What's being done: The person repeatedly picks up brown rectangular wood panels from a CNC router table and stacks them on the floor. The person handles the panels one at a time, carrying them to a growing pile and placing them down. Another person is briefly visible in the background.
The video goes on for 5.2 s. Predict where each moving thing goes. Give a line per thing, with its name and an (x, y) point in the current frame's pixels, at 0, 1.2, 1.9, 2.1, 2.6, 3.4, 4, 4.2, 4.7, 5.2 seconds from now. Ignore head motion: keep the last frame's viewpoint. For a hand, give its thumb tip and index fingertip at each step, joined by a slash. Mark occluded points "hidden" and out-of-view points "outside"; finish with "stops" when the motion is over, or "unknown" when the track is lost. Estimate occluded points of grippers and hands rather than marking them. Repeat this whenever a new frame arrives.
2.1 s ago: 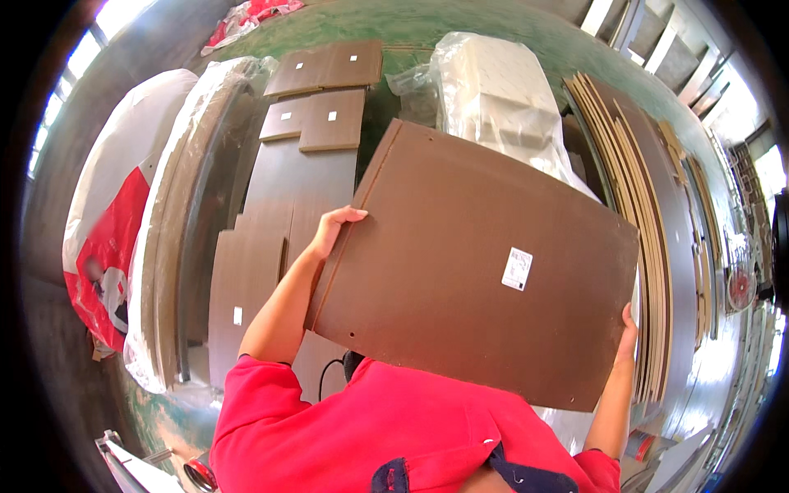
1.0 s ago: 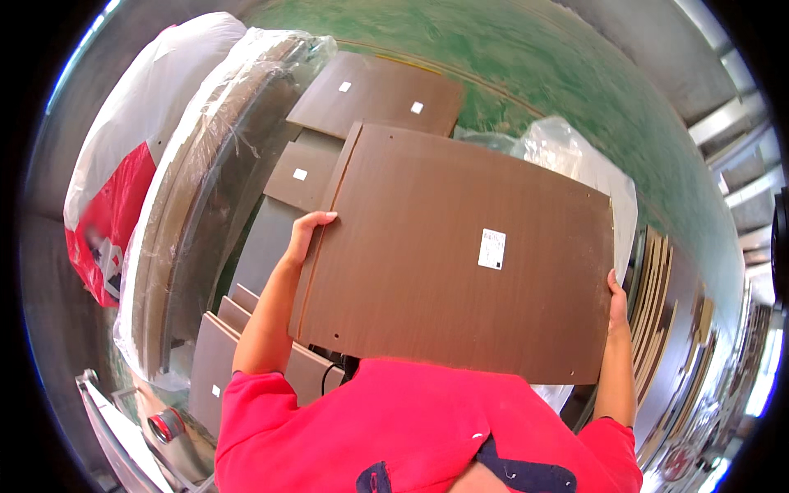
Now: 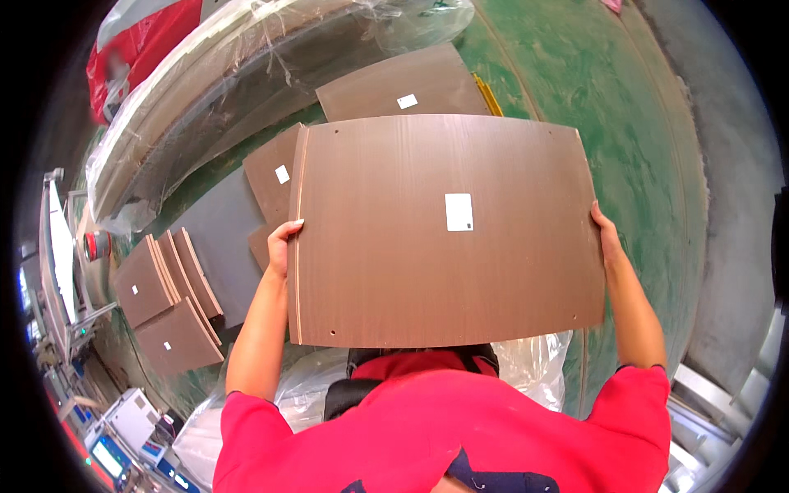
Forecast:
brown grooved wood panel with white label: (444, 226) (406, 139) (403, 122) (402, 121) (421, 154) (446, 213) (445, 222) (439, 216) (436, 216) (441, 209)
left hand: (298, 222)/(318, 220) (301, 126)/(309, 126) (324, 135)/(314, 145) (328, 140)/(314, 149) (345, 173)/(336, 186) (350, 237)/(356, 243) (360, 249)/(368, 252) (365, 243)/(363, 254) (319, 158)/(308, 170) (332, 141)/(318, 159)
right hand: (594, 201)/(572, 207) (485, 59)/(486, 72) (474, 82)/(494, 79) (478, 88)/(496, 84) (499, 118)/(507, 125) (544, 173)/(534, 181) (540, 183)/(529, 192) (533, 186)/(532, 190) (525, 246)/(524, 253) (501, 233)/(493, 240)

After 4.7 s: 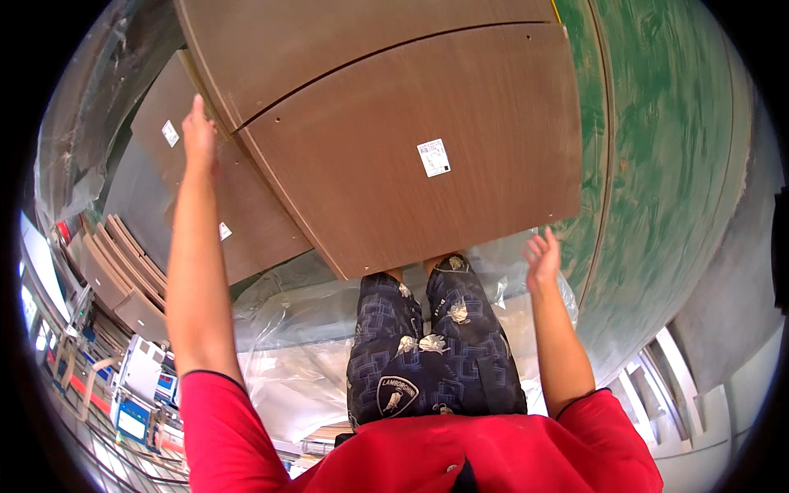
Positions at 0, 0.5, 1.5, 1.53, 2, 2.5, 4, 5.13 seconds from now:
brown grooved wood panel with white label: (327, 25) outside outside stops
left hand: (200, 102)/(201, 114) (222, 62)/(218, 88) (351, 314)/(349, 309) (363, 337)/(358, 327) (333, 417)/(324, 386) (324, 408)/(328, 387) (203, 401)/(207, 392) (173, 404)/(177, 398)
right hand: (550, 229)/(544, 229) (519, 212)/(503, 209) (494, 336)/(487, 335) (496, 336)/(491, 333) (493, 196)/(496, 174) (275, 337)/(277, 317) (144, 342)/(143, 330) (153, 327)/(156, 322)

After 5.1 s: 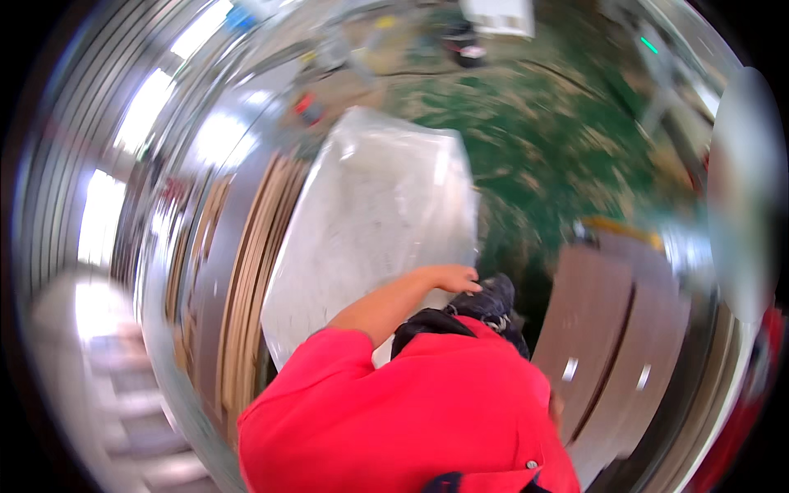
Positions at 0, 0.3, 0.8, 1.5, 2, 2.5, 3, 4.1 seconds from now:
left hand: (480, 291)/(475, 283) (496, 257)/(490, 252) (457, 161)/(452, 165) (493, 145)/(490, 162) (518, 145)/(515, 147) (549, 152)/(546, 166) (584, 140)/(589, 154) (648, 179)/(652, 191)
right hand: (551, 392)/(548, 392) (583, 333)/(579, 338) (581, 195)/(581, 199) (498, 125)/(499, 129) (492, 155)/(490, 159) (492, 168)/(490, 172) (498, 182)/(495, 185) (529, 209)/(528, 211)

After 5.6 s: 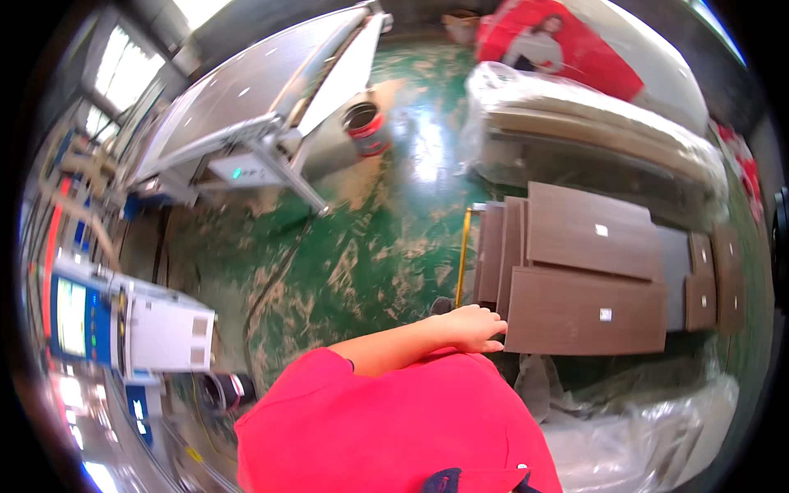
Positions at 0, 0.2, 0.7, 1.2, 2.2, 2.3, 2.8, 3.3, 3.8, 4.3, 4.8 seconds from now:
left hand: (496, 350)/(497, 334) (463, 341)/(461, 327) (410, 271)/(414, 263) (330, 187)/(335, 183) (338, 100)/(339, 101) (337, 92)/(338, 94) (325, 63)/(329, 65) (317, 61)/(317, 68) (338, 61)/(341, 70) (364, 63)/(366, 74) (430, 131)/(435, 135)
right hand: (522, 409)/(520, 410) (520, 380)/(518, 381) (507, 314)/(507, 316) (445, 288)/(447, 291) (425, 132)/(428, 136) (417, 133)/(419, 136) (411, 103)/(413, 108) (382, 90)/(383, 95) unknown

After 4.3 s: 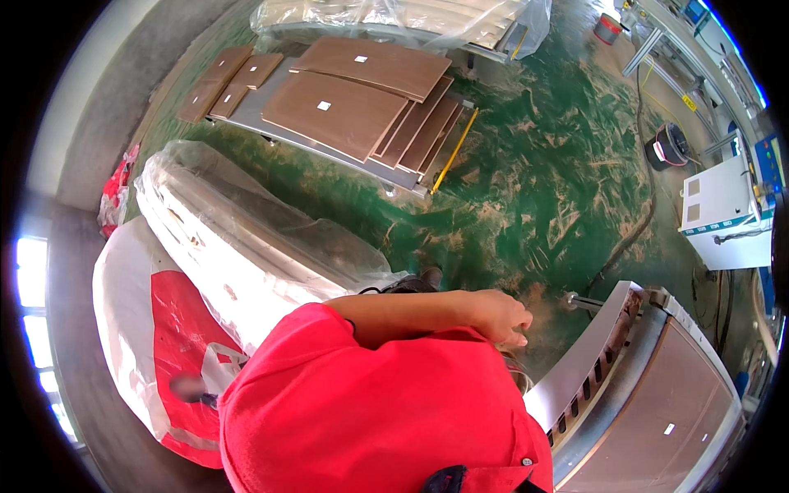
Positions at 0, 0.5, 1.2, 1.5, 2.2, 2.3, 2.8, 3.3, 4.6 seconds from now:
long brown wood panel with white label: (330, 111) (330, 111) (330, 111) (327, 108) (326, 104) (327, 108) (329, 94) (332, 78) (397, 63)
left hand: (521, 344)/(519, 329) (444, 221)/(437, 228) (315, 152)/(313, 167) (322, 144)/(322, 156) (319, 144)/(326, 152) (318, 145)/(327, 153) (312, 126)/(317, 131) (319, 96)/(317, 100) (368, 64)/(370, 68)

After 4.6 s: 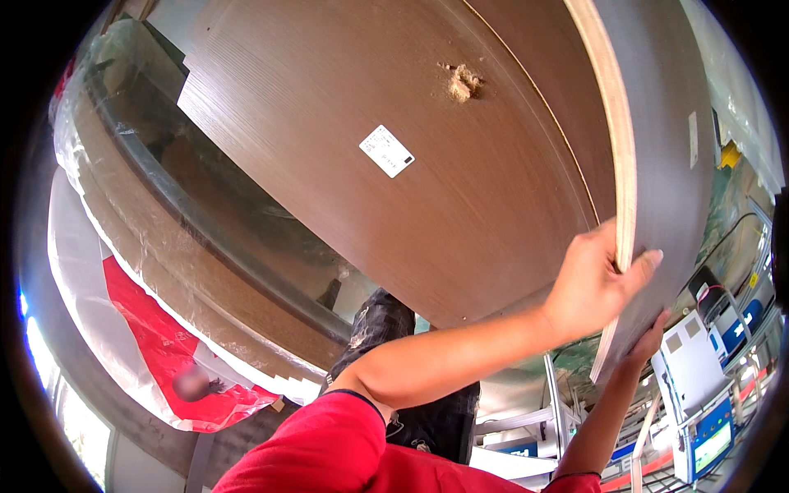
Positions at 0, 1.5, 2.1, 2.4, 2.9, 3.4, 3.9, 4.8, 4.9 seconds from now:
long brown wood panel with white label: (666, 154) (627, 105) (610, 78) (608, 89) (591, 39) (634, 28) (655, 62) hidden hidden
left hand: (651, 255)/(638, 249) (341, 62)/(309, 13) (455, 127)/(461, 74) (143, 115)/(116, 122) (490, 62)/outside (540, 49)/outside (426, 352)/(404, 330) (479, 407)/(470, 389) (480, 409)/(472, 395)
right hand: (668, 311)/(652, 303) (627, 219)/(648, 202) (627, 216)/(646, 203) (654, 251)/(663, 259) (656, 210)/(659, 220) (657, 184)/(673, 196) (466, 380)/(470, 373) (430, 437)/(426, 429) (429, 435)/(425, 429)

